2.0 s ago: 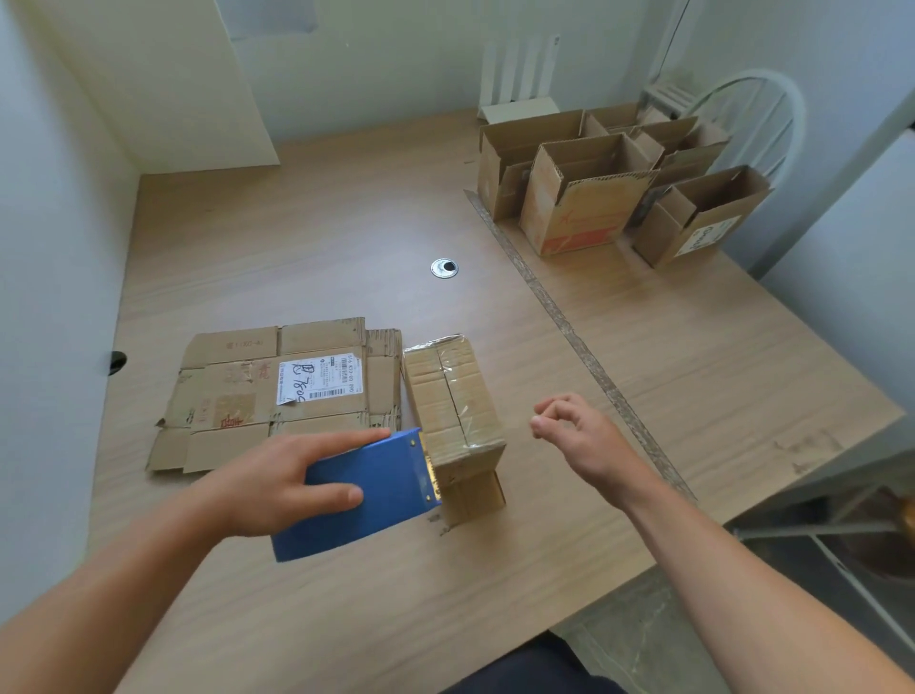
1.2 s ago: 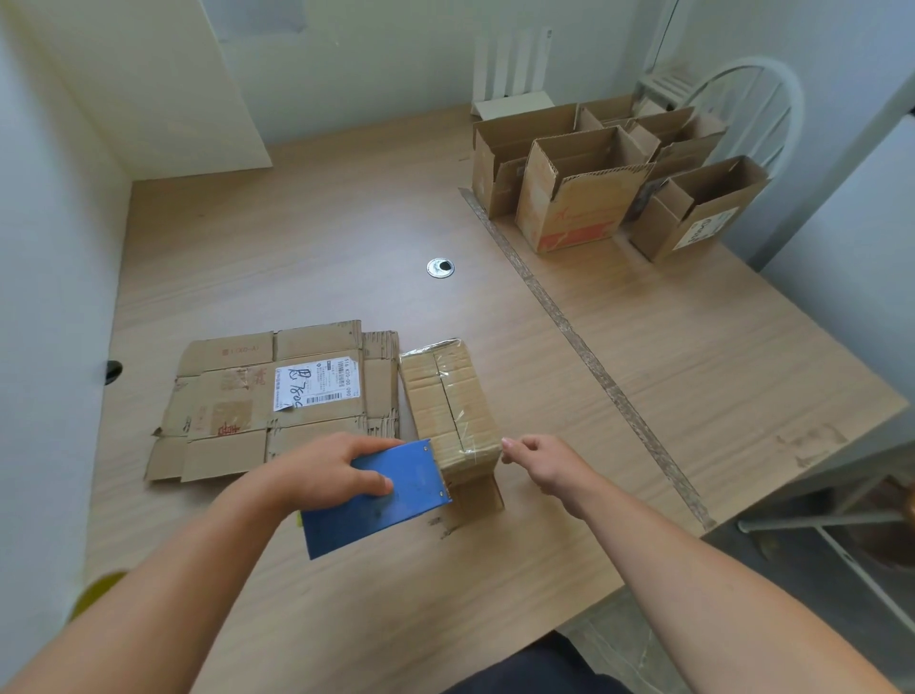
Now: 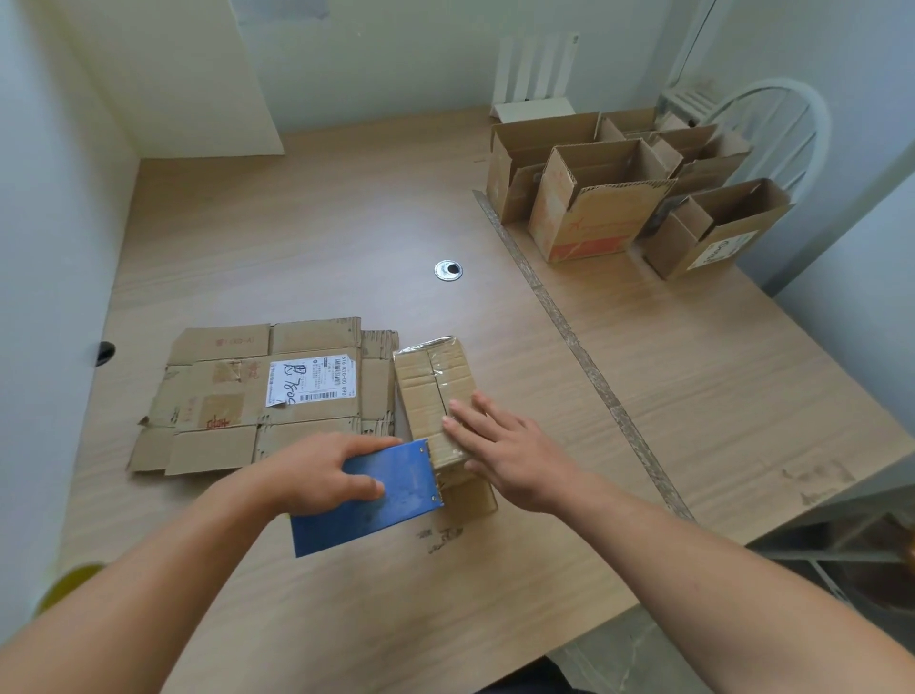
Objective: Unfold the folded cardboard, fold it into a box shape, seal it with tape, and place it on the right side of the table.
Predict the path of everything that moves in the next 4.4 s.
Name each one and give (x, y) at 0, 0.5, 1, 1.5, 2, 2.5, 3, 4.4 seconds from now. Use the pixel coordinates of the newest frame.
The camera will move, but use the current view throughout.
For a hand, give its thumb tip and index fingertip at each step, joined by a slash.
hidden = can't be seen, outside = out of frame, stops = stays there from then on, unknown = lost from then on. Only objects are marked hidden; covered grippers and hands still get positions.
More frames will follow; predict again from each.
blue tape dispenser: (366, 498) (328, 502) (330, 483) (371, 472) (394, 457) (350, 455) (354, 486) (302, 536)
small cardboard box with narrow label: (442, 418) (439, 415) (434, 410) (438, 411) (441, 420) (444, 431) (446, 431) (468, 450)
left hand: (386, 482)/(407, 437) (339, 501)/(370, 448) (347, 464)/(366, 415) (379, 449)/(393, 404) (380, 455)/(389, 430) (382, 451)/(392, 432) (356, 461)/(358, 413) (317, 595)/(319, 505)
right hand: (466, 456)/(446, 416) (468, 457)/(449, 421) (465, 452)/(449, 413) (446, 454)/(448, 414) (448, 446)/(450, 412) (452, 454)/(452, 425) (411, 464)/(442, 400) (527, 485)/(478, 462)

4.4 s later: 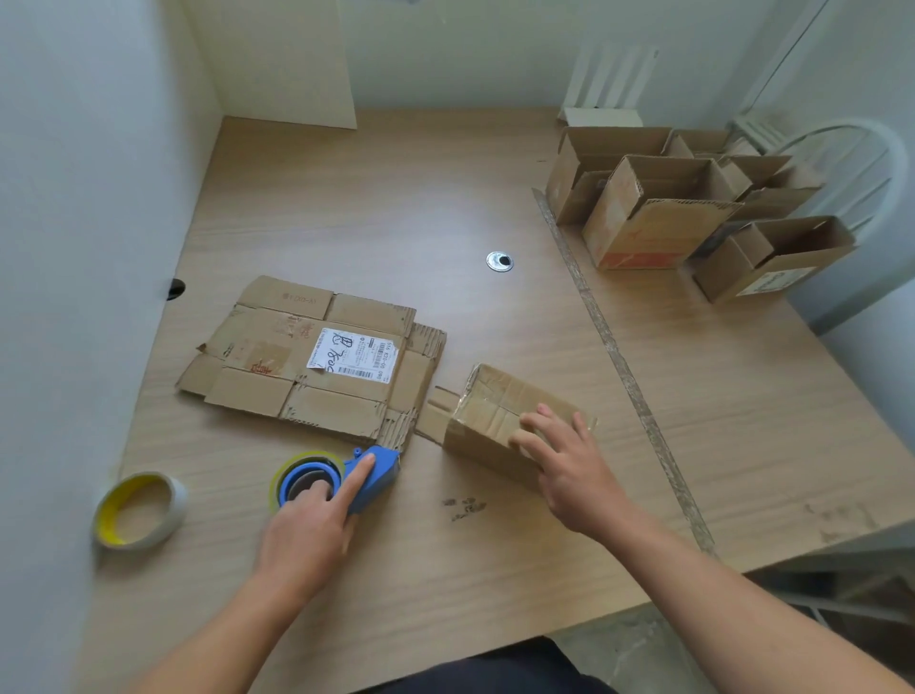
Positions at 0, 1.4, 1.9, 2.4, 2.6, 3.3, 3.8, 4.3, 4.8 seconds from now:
small cardboard box with narrow label: (512, 426) (548, 427) (535, 430) (537, 429) (540, 430) (540, 424) (544, 422) (537, 421) (545, 423)
left hand: (346, 538)/(360, 456) (502, 443)/(484, 440) (502, 426)/(459, 405) (489, 421)/(460, 405) (490, 428)/(462, 405) (488, 455)/(472, 442) (486, 443)/(492, 455) (516, 427)/(471, 401) (528, 416)/(495, 401)
right hand: (556, 472)/(514, 442) (574, 426)/(602, 383) (562, 420)/(582, 387) (583, 411)/(578, 386) (582, 408)/(574, 379) (594, 443)/(584, 419) (594, 438)/(583, 432) (572, 413)/(568, 390) (564, 414)/(584, 379)

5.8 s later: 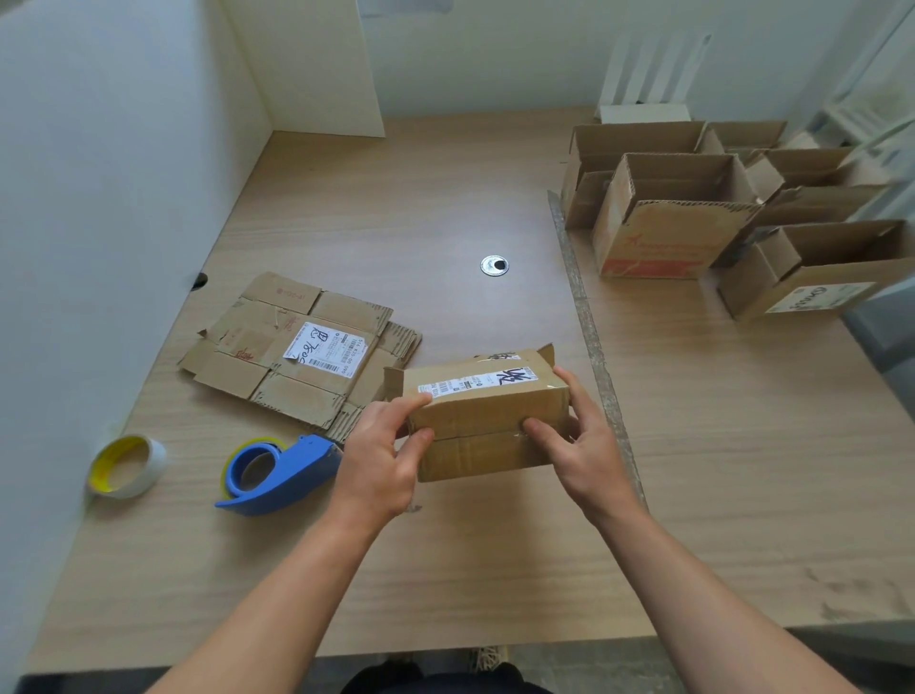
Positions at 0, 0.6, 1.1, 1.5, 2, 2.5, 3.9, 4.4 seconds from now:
small cardboard box with narrow label: (480, 418) (485, 433) (485, 450) (476, 434) (477, 423) (486, 406) (479, 422) (480, 419)
left hand: (426, 431)/(430, 393) (432, 426)/(426, 394) (431, 437)/(437, 419) (452, 438)/(433, 416) (404, 434)/(409, 393) (430, 424)/(431, 378) (421, 455)/(416, 455) (428, 443)/(424, 431)
right hand: (524, 425)/(549, 366) (524, 399)/(541, 375) (510, 419)/(523, 402) (500, 420)/(527, 399) (554, 386)/(534, 387) (539, 411)/(546, 385) (535, 366)/(526, 374) (528, 358)/(525, 376)

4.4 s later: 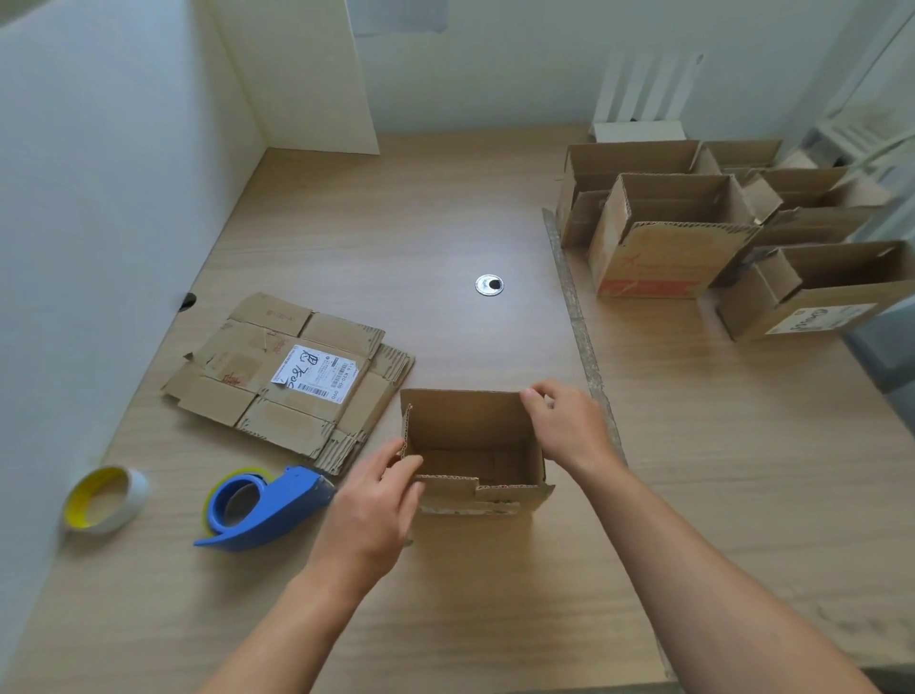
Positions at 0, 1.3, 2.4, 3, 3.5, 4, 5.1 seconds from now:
small cardboard box with narrow label: (473, 451) (467, 439) (569, 401) (680, 362) (674, 310) (659, 300) (676, 295)
left hand: (418, 479)/(415, 465) (415, 481)/(395, 429) (453, 423)/(460, 377) (566, 370)/(572, 334) (621, 329)/(615, 304) (626, 325)/(610, 310) (471, 401)/(466, 365)
right hand: (523, 387)/(520, 405) (528, 497)/(549, 425) (609, 454)/(688, 384) (737, 391)/(801, 347) (732, 321)/(763, 280) (722, 295)/(740, 269) (562, 396)/(573, 382)

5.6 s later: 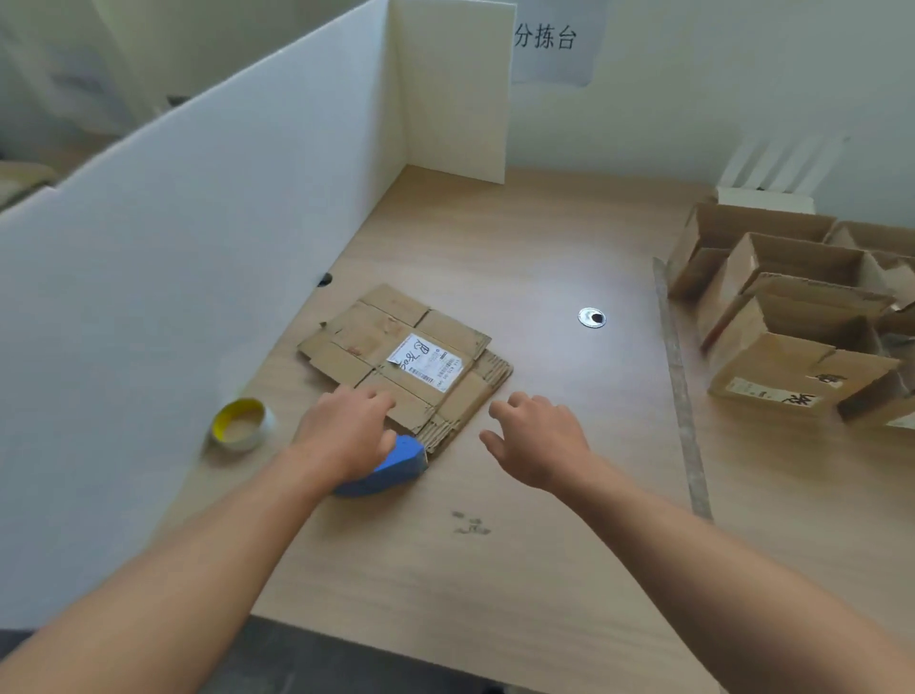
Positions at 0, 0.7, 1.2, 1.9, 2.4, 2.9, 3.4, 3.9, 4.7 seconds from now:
cardboard box with large handwritten white label: (396, 356) (396, 359) (400, 365) (461, 355) (551, 367) (572, 356) (557, 376) (541, 408) (534, 425)
left hand: (393, 423)/(392, 400) (332, 348)/(335, 336) (367, 334)/(347, 332) (404, 321)/(386, 296) (502, 351)/(480, 324) (505, 313)/(480, 259) (486, 337)/(480, 276) (478, 365)/(476, 347) (484, 396)/(480, 351)
right hand: (482, 426)/(494, 410) (431, 385)/(446, 390) (430, 346)/(447, 364) (515, 355)/(511, 334) (631, 354)/(614, 345) (695, 362)/(650, 343) (672, 381)/(648, 361) (669, 376)/(628, 376) (604, 406)/(602, 392)

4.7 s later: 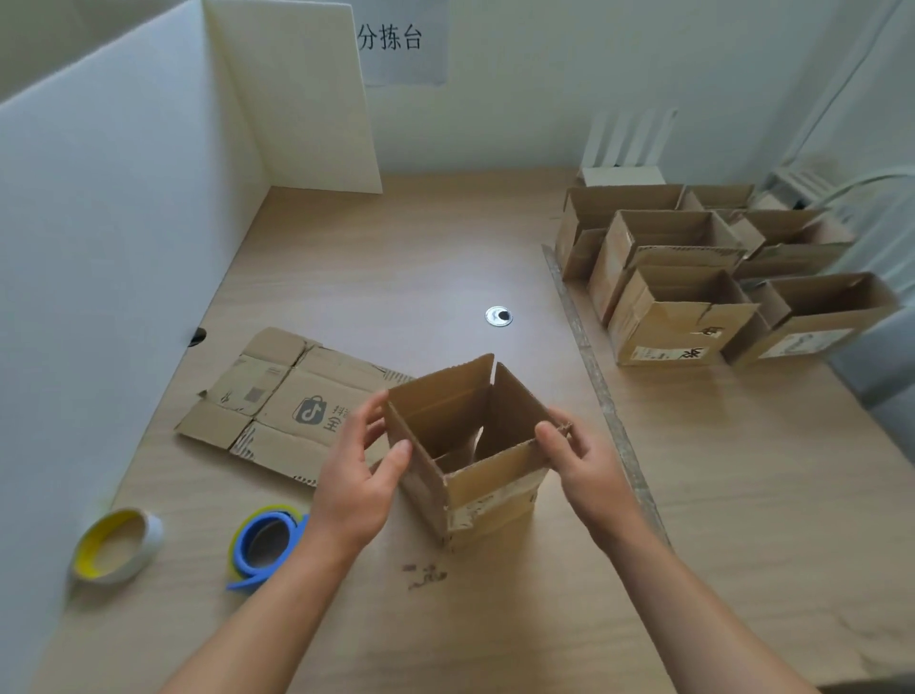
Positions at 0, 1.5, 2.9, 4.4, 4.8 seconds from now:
cardboard box with large handwritten white label: (469, 451) (467, 489) (474, 472) (453, 429) (437, 444)
flattened cardboard with black logo: (293, 408) (293, 408) (293, 408) (270, 343) (282, 367)
left hand: (408, 442)/(392, 394) (439, 480)/(425, 448) (391, 472)/(373, 428) (317, 357)/(319, 334) (319, 475)/(316, 445)
right hand: (534, 422)/(529, 405) (499, 477)/(509, 417) (483, 446)/(482, 413) (461, 403)/(464, 383) (437, 430)/(429, 403)

